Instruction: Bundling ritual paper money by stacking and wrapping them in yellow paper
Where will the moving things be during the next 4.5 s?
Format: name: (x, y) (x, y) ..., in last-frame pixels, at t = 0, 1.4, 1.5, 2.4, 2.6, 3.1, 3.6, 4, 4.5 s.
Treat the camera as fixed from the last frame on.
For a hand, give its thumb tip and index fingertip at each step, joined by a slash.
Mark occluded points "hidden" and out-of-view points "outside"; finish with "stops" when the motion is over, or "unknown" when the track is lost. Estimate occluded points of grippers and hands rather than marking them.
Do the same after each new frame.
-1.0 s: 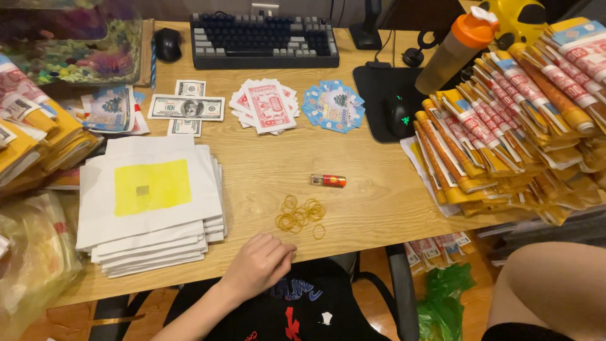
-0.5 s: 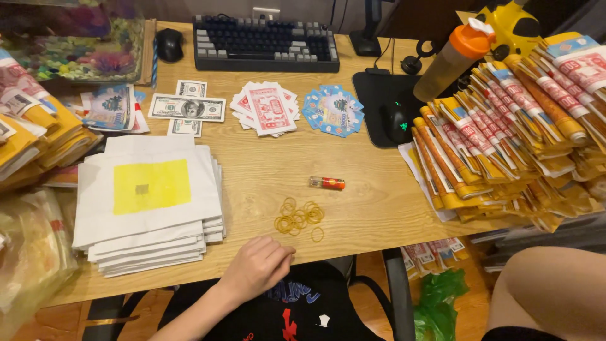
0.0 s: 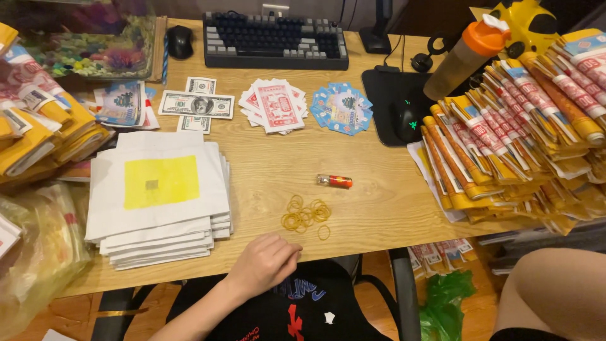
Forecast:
red lighter: (334, 181) (334, 181) (334, 181) (358, 181) (357, 181) (354, 183) (350, 180) (340, 183) (353, 178)
left hand: (298, 252)/(297, 251) (301, 252)/(301, 251) (300, 252)/(300, 252) (151, 227)/(169, 191) (146, 225)/(163, 189) (87, 204)/(84, 186) outside (130, 164)/(125, 165) (152, 112)/(140, 112)
right hand: (518, 203)/(514, 206) (483, 262)/(474, 262) outside/(559, 266) (369, 190)/(365, 178) (369, 192)/(365, 180) (362, 186)/(360, 179) (357, 188)/(355, 174) (356, 182)/(352, 173) (351, 182)/(351, 169)

